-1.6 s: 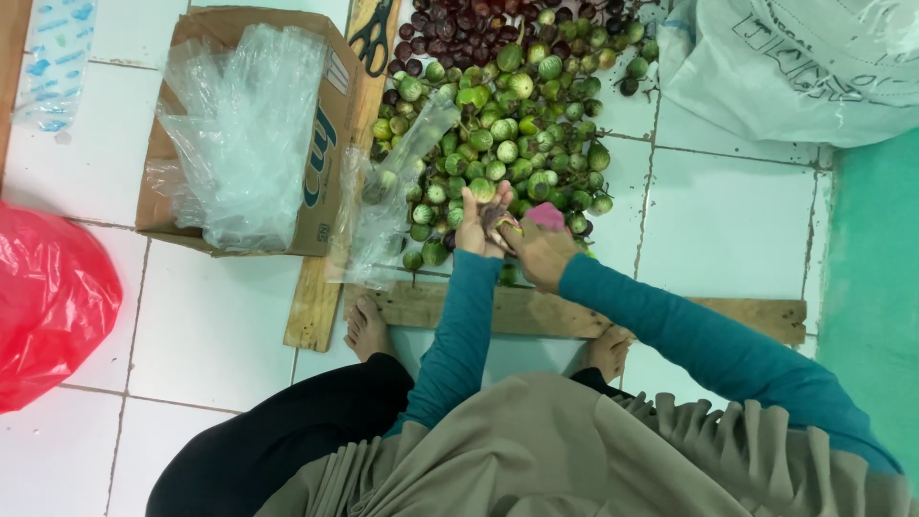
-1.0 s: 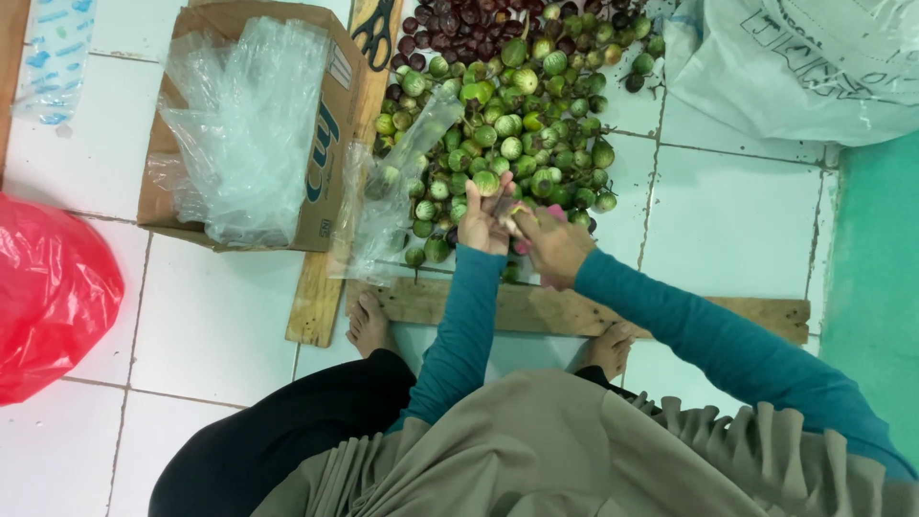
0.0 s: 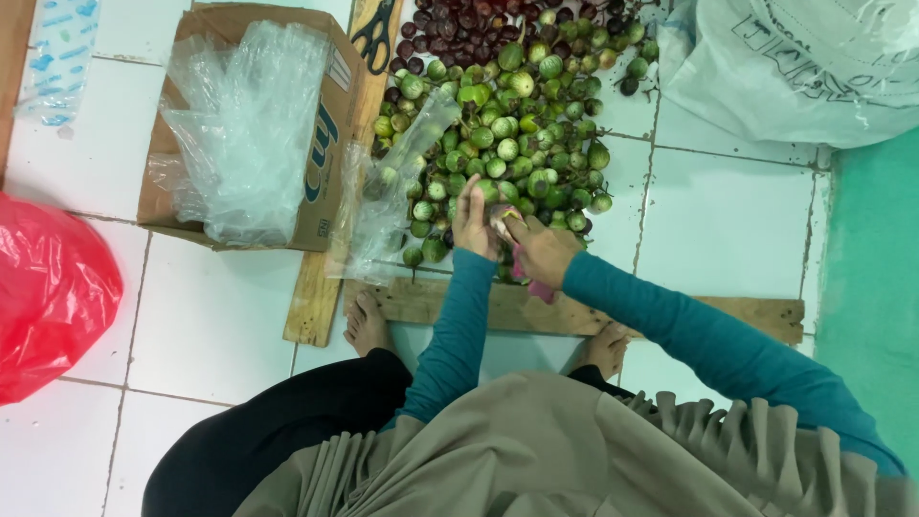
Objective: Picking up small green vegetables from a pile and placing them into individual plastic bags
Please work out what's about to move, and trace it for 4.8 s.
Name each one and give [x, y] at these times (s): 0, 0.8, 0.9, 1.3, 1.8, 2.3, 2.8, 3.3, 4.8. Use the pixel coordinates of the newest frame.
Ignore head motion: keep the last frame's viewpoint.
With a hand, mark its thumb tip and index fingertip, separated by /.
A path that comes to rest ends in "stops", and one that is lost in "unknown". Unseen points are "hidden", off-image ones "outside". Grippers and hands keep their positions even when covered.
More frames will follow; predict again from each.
pink patterned cloth: [521, 256] [548, 235] [540, 229] [553, 232] [553, 246] [565, 230] [528, 206] [531, 230] [538, 200]
small round green eggplant: [485, 191] [514, 200] [513, 205] [508, 201] [504, 206] [534, 205] [514, 210] [512, 214] [511, 218]
left hand: [476, 189]/[477, 174] [528, 211]/[495, 166] [532, 210]/[500, 165] [525, 203]/[499, 170] [523, 207]/[503, 188] [527, 194]/[540, 196] [512, 197]/[522, 197] [510, 200]/[515, 195] [500, 193]/[511, 199]
right hand: [519, 253]/[505, 218] [543, 210]/[535, 179] [535, 211]/[521, 188] [552, 215]/[536, 186] [545, 231]/[528, 201] [568, 208]/[562, 170] [539, 211]/[530, 189] [538, 225]/[530, 190] [530, 225]/[523, 197]

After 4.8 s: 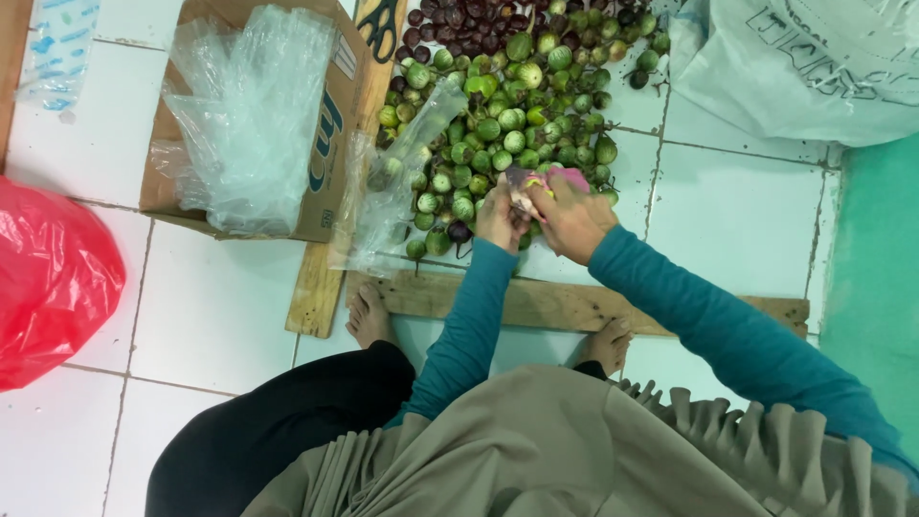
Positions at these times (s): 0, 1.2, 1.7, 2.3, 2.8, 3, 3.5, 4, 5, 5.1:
pink patterned cloth: [546, 190] [561, 204] [547, 153] [514, 150] [495, 145] [490, 166] [482, 170] [532, 204] stops
small round green eggplant: [517, 208] [508, 147] hidden hidden hidden hidden hidden hidden [535, 119] [539, 112]
small clear plastic bag with eggplants: [401, 161] [401, 161] [428, 144] [452, 129] [415, 179] [410, 163] [411, 150] [423, 122] [549, 86] [554, 85]
left hand: [506, 182]/[517, 189] [521, 132]/[511, 144] [492, 16]/[473, 41] [451, 94]/[440, 97] [446, 119]/[437, 119] [434, 101]/[423, 96] [429, 102]/[415, 97] [438, 64]/[427, 64] [504, 159]/[501, 97] [504, 148]/[509, 96]
right hand: [536, 214]/[530, 186] [540, 157]/[554, 150] [537, 88]/[552, 78] [479, 106]/[483, 96] [463, 125]/[459, 103] [451, 137]/[456, 127] [451, 130]/[465, 113] [523, 177]/[542, 169] [557, 95]/[548, 107] [564, 93]/[554, 103]

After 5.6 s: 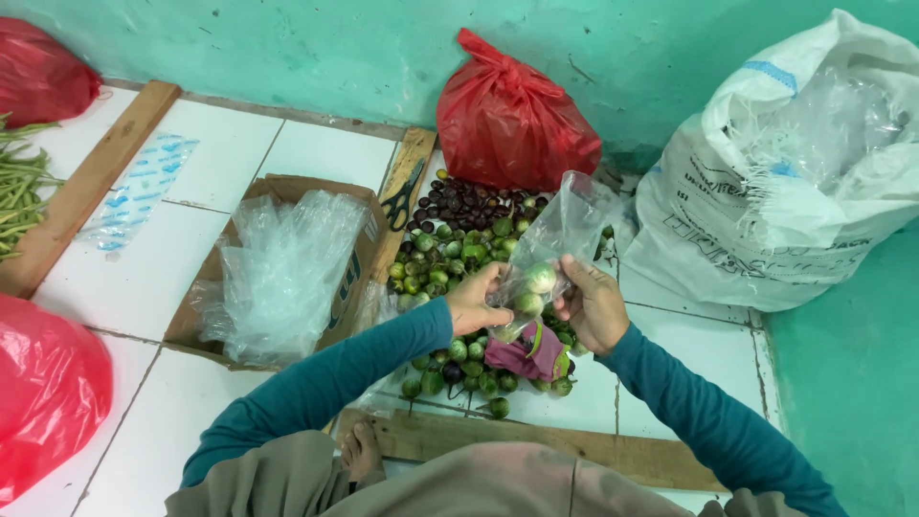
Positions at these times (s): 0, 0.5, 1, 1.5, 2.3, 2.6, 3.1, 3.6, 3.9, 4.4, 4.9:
small clear plastic bag with eggplants: [549, 258] [552, 259] [537, 265] [516, 287] [509, 260] [513, 265] [524, 274] [525, 276] [526, 296] [520, 305] [523, 304]
left hand: [514, 316]/[516, 279] [517, 317]/[511, 298] [508, 314]/[507, 282] [523, 303]/[512, 276] [545, 272]/[497, 251] [521, 271]/[516, 267] [522, 285]/[521, 290] [512, 278]/[524, 279] [505, 292]/[515, 291] [512, 301]/[520, 304] [508, 305]/[518, 305]
right hand: [565, 257]/[556, 270] [560, 263]/[554, 270] [554, 275]/[548, 266] [544, 292]/[545, 258] [515, 311]/[524, 281] [533, 294]/[525, 274] [512, 292]/[514, 265] [544, 269]/[541, 268] [520, 288]/[546, 262] [536, 300]/[543, 259] [521, 323]/[532, 264]

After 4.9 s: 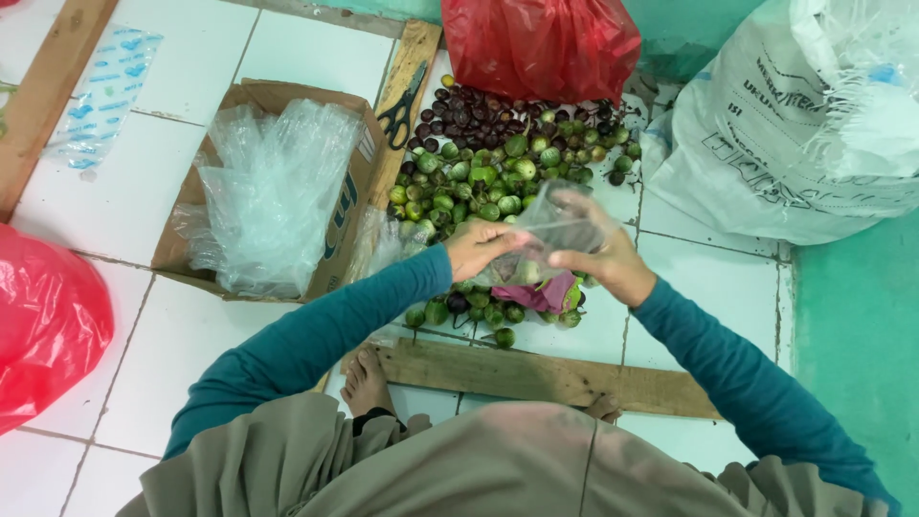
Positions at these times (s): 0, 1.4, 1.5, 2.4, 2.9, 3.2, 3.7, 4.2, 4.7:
small clear plastic bag with eggplants: [537, 241] [496, 250] [496, 249] [499, 253] [499, 257] [499, 244] [494, 244] [497, 236] [536, 245]
left hand: [520, 242]/[531, 241] [504, 251]/[498, 271] [502, 252]/[496, 272] [509, 239]/[512, 216] [499, 238]/[500, 239] [498, 237]/[493, 231] [498, 229]/[495, 226] [500, 221]/[501, 220] [522, 240]/[533, 212]
right hand: [536, 265]/[550, 197] [573, 211]/[556, 206] [575, 217]/[541, 200] [514, 230]/[510, 229] [498, 243]/[497, 237] [507, 236]/[503, 230] [504, 227]/[502, 206] [505, 225]/[507, 182] [537, 218]/[539, 208]

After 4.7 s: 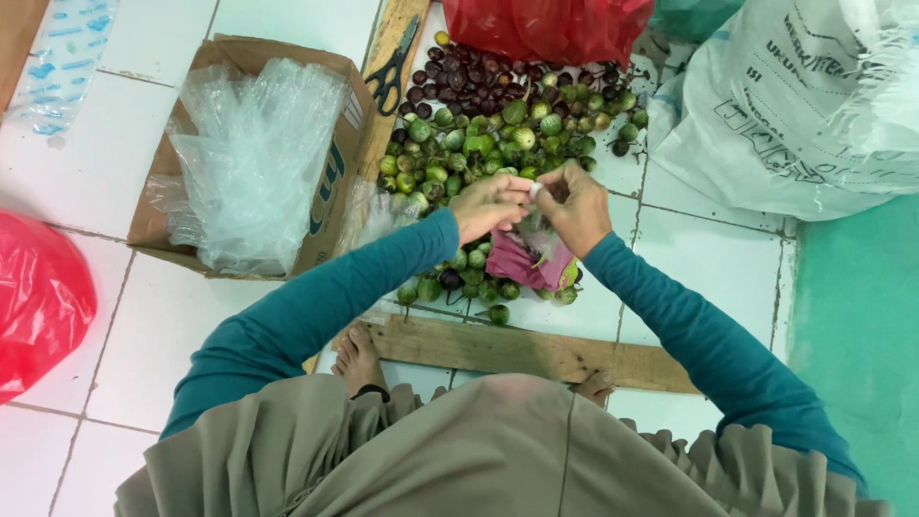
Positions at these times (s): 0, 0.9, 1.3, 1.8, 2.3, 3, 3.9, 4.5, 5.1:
pink patterned cloth: [530, 258] [530, 258] [530, 258] [530, 258] [530, 258] [484, 222] [602, 183] [620, 193] [567, 222]
small clear plastic bag with eggplants: [536, 225] [693, 271] [769, 306] [759, 300] [758, 314] stops
small round green eggplant: hidden hidden hidden hidden hidden hidden hidden [497, 220] [556, 202]
left hand: [521, 217]/[534, 186] [670, 299]/[687, 259] [713, 333]/[733, 303] [669, 330]/[681, 311] [537, 312]/[556, 308] [473, 207]/[464, 187] [469, 283]/[465, 257] [505, 239]/[486, 211] [563, 228]/[551, 188]
right hand: [538, 193]/[540, 182] [698, 263]/[692, 253] [775, 306]/[767, 297] [704, 312]/[706, 298] [578, 254]/[579, 242] [499, 212]/[499, 202] [641, 163]/[647, 174] [646, 172]/[676, 125] [563, 164]/[549, 175]

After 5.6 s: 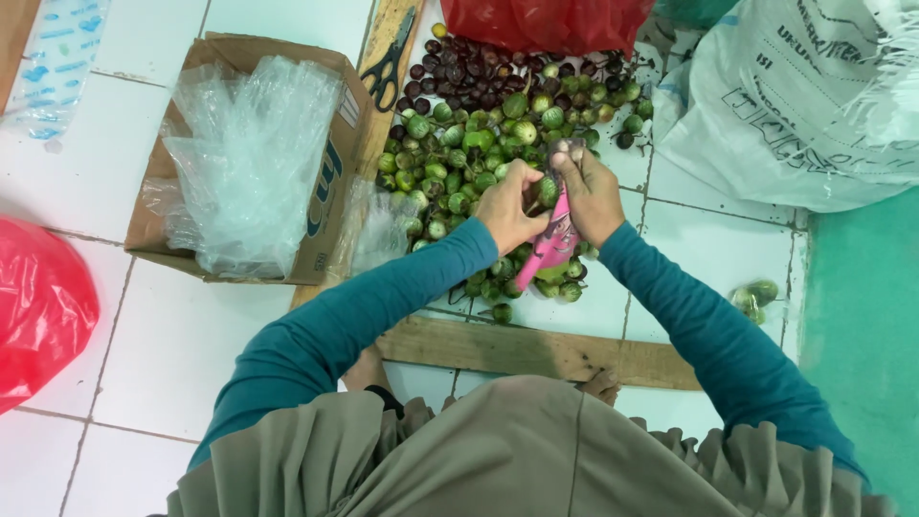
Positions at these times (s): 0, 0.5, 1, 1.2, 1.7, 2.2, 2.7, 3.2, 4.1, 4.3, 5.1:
pink patterned cloth: [556, 220] [543, 223] [545, 225] [551, 219] [548, 215] [548, 215] [553, 198] [537, 211] [543, 254] [544, 268] [552, 258]
small round green eggplant: [546, 191] [537, 187] [540, 190] [545, 181] [534, 178] [539, 175] [546, 148] [543, 142] [550, 184] [547, 166] [567, 202]
left hand: [559, 216]/[542, 180] [545, 209]/[533, 178] [548, 210]/[544, 176] [551, 202]/[551, 162] [550, 191]/[542, 163] [550, 194]/[545, 128] [551, 169]/[544, 131] [551, 155]/[554, 120] [554, 202]/[558, 159] [556, 185]/[560, 141] [573, 193]/[558, 162]
right hand: [557, 156]/[559, 167] [549, 163]/[563, 146] [556, 179]/[558, 163] [574, 166]/[570, 153] [557, 179]/[553, 167] [563, 162]/[557, 147] [567, 145]/[565, 139] [574, 143]/[571, 130] [590, 185]/[586, 172] [580, 183]/[580, 164] [588, 186]/[584, 179]

